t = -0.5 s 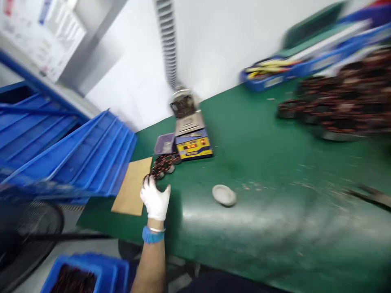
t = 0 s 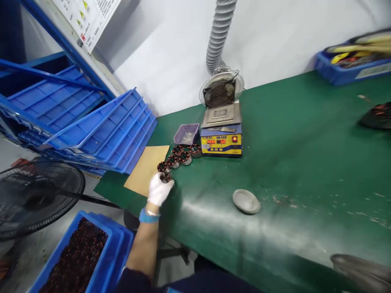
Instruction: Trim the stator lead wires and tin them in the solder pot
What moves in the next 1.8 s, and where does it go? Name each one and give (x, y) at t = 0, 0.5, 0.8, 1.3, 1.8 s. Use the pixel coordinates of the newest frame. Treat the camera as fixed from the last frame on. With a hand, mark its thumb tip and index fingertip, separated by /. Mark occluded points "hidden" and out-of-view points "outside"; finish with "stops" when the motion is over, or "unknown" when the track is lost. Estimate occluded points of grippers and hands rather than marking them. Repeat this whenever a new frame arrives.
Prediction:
copper-wound stator: (166, 176) (262, 236) (226, 198) (255, 211) (260, 214)
copper-wound stator: hidden (294, 245) (321, 240) (290, 223) (286, 222)
left hand: (172, 182)/(168, 176) (274, 253)/(272, 231) (240, 215)/(238, 191) (260, 222)/(259, 198) (268, 233)/(266, 198)

